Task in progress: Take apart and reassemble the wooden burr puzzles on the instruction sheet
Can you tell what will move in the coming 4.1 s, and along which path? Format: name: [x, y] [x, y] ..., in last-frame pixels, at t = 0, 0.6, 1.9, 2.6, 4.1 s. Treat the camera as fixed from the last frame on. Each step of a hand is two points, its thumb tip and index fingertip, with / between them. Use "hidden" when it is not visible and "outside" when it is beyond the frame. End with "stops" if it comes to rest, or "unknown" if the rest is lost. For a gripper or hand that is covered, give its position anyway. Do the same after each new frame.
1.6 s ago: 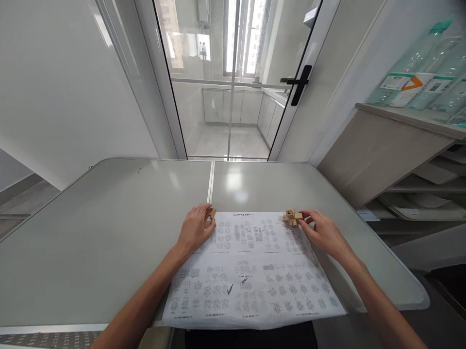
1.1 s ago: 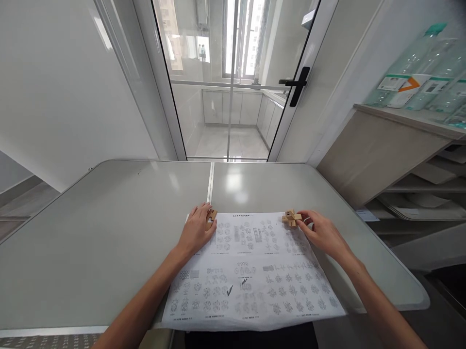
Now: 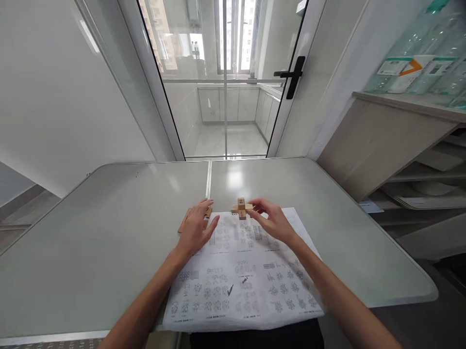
light wooden notched block: [241, 208] [229, 222] [231, 229] [229, 226] [227, 224]
light wooden notched block: hidden hidden hidden [236, 224] [249, 250]
left hand: [217, 217]/[215, 202] [232, 233]/[227, 211] [236, 241]/[231, 220] stops
right hand: [247, 210]/[246, 208] [237, 224]/[235, 218] [237, 229]/[233, 225] [235, 229]/[234, 224] [235, 227]/[230, 229]

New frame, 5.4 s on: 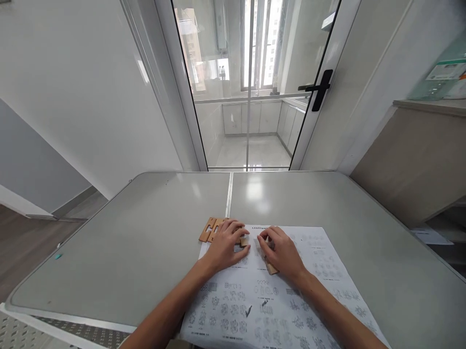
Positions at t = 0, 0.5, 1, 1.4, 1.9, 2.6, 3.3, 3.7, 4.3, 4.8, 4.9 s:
light wooden notched block with mark: [244, 240] hidden hidden hidden [236, 234] stops
light wooden notched block: [271, 266] [260, 264] [243, 241] stops
brown flat notched wooden slat: [224, 227] [224, 227] [224, 227] [224, 227] [224, 227] [224, 227] [224, 227] [214, 233] [204, 242] [200, 241] [199, 241]
brown flat wooden slat with oval slot: [216, 228] [216, 228] [216, 228] [216, 228] [216, 228] [216, 228] [216, 226] [212, 225] [208, 230] [205, 230] [204, 231]
brown flat notched wooden slat: [207, 230] [207, 230] [207, 230] [207, 230] [207, 230] [207, 230] [210, 222] [206, 223] [202, 225] [197, 232] [196, 234]
left hand: [248, 246]/[251, 235] [266, 279]/[265, 256] [247, 241]/[244, 236] [248, 241]/[248, 235] [255, 263]/[256, 265] [254, 262]/[256, 265] [221, 225]/[215, 215] [215, 231]/[207, 217] [210, 238]/[203, 226] [203, 240]/[201, 238] [203, 240]/[199, 240]
right hand: [259, 236]/[261, 243] [259, 234]/[259, 242] [264, 230]/[264, 235] [260, 236]/[260, 240] [256, 244]/[255, 248] stops

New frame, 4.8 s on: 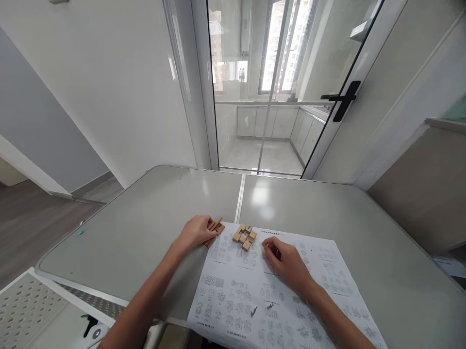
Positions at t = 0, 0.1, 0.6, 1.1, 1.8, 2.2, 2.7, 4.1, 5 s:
brown flat notched wooden slat: [216, 234] [216, 233] [214, 234] [246, 255] [276, 272] [311, 288] [318, 291] [303, 288] [311, 291]
brown flat wooden slat with oval slot: [216, 225] [215, 225] [211, 227] [239, 240] [240, 258] [277, 261] [279, 259] [286, 267] [283, 266]
brown flat notched wooden slat: [208, 226] [207, 227] [201, 234] [227, 261] [229, 287] hidden hidden [269, 286] hidden
left hand: [214, 235]/[211, 232] [214, 234]/[209, 234] [219, 232]/[205, 236] [252, 249]/[240, 261] [247, 243]/[255, 248] [283, 264]/[283, 276] [290, 277]/[286, 257] [278, 241]/[276, 248] [283, 278]/[278, 266]
right hand: [266, 247]/[264, 251] [266, 247]/[264, 250] [266, 247]/[264, 250] [245, 245]/[245, 249] [281, 267]/[279, 284] [315, 287]/[312, 301] [323, 289]/[320, 306] [316, 280]/[305, 298] [325, 287]/[316, 305]

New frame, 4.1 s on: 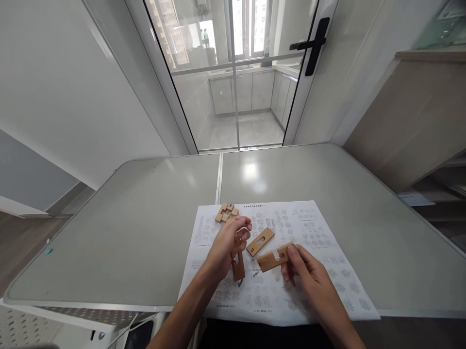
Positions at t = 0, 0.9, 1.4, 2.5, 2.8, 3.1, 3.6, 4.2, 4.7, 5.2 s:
brown flat notched wooden slat: [277, 257] [285, 257] [280, 247] [247, 267] [246, 264] [247, 265] [249, 256] stops
brown flat wooden slat with oval slot: [260, 241] [262, 239] [249, 235] [230, 242] [231, 239] [233, 238] [246, 248] [244, 249] [242, 244] [242, 243]
brown flat notched wooden slat: [238, 267] hidden hidden [233, 248] stops
left hand: [250, 218]/[250, 225] [264, 250]/[258, 240] [248, 241]/[251, 256] [225, 258]/[230, 233] [226, 256]/[235, 231] [228, 257]/[238, 231] [237, 261]/[241, 234] [238, 267]/[237, 237] [234, 262]/[235, 235] [235, 263]/[240, 236]
right hand: [288, 247]/[282, 264] [297, 251]/[292, 268] [288, 245]/[278, 250] [237, 267]/[239, 285] [239, 264]/[240, 285] [241, 263]/[244, 287] [243, 259]/[245, 280] [242, 260]/[243, 281] [241, 260]/[238, 273] [241, 260]/[236, 268]

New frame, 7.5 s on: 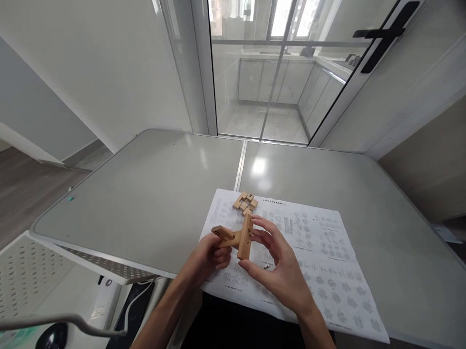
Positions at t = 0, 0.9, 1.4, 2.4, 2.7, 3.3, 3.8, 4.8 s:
brown flat notched wooden slat: [222, 233] [236, 243] [241, 244] [232, 243] [233, 245] [311, 214] [338, 213] [332, 204]
brown flat wooden slat with oval slot: [231, 241] [250, 243] [254, 245] [247, 248] [246, 249] [322, 224] [347, 225] [346, 213]
brown flat notched wooden slat: [246, 238] [248, 246] [249, 249] [236, 251] [236, 251] [309, 224] [333, 224] [335, 213]
left hand: [225, 236]/[229, 240] [233, 232]/[238, 235] [238, 234]/[242, 238] [228, 234]/[237, 241] [229, 235]/[240, 236] [231, 235]/[239, 233] [246, 246]/[248, 243] [250, 218]/[249, 208]
right hand: [241, 259]/[251, 220] [247, 264]/[249, 226] [248, 263]/[251, 227] [240, 267]/[239, 227] [240, 267]/[240, 229] [306, 234]/[319, 205] [326, 225]/[346, 212] [306, 259]/[306, 244]

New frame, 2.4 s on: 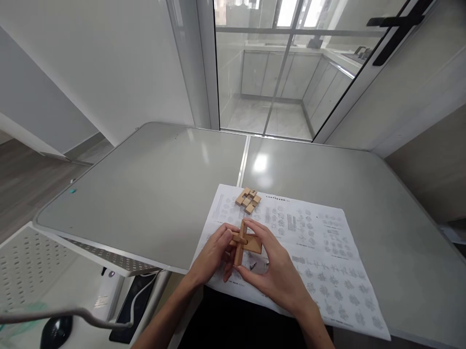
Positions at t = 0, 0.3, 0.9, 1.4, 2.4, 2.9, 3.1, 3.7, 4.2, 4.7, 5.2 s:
light wooden notched block: [242, 197] [242, 197] [242, 197] [242, 197] hidden hidden [249, 231] [244, 229] [246, 233] [247, 238] [244, 234]
light wooden notched block with mark: [249, 198] [249, 198] [249, 198] [249, 198] [253, 200] [258, 230] [261, 231] [265, 229] stops
light wooden notched block: [253, 204] [253, 204] [253, 204] [253, 204] [258, 204] [263, 233] [265, 234] [269, 235] [274, 247] [260, 238] [271, 234]
brown flat notched wooden slat: [237, 238] [237, 240] [317, 211] [343, 211] [340, 201] stops
brown flat wooden slat with oval slot: [252, 243] [251, 245] [328, 221] [353, 222] [355, 210] stops
brown flat notched wooden slat: [240, 246] [240, 247] [315, 221] [337, 221] [343, 210] stops
left hand: [231, 229]/[240, 236] [232, 230]/[242, 232] [234, 230]/[242, 229] [249, 241]/[251, 238] [253, 214]/[252, 204] [256, 252]/[256, 224] [251, 256]/[256, 222] [247, 245]/[245, 214] [247, 254]/[244, 214] [251, 256]/[245, 217] [248, 253]/[239, 215]
right hand: [242, 262]/[243, 222] [243, 262]/[244, 224] [310, 231]/[324, 201] [330, 223]/[351, 209] [310, 256]/[309, 240] [310, 248]/[308, 236] [297, 248]/[297, 235] [267, 245]/[270, 221] [264, 248]/[263, 245] [268, 244]/[254, 240] [279, 240]/[272, 238]

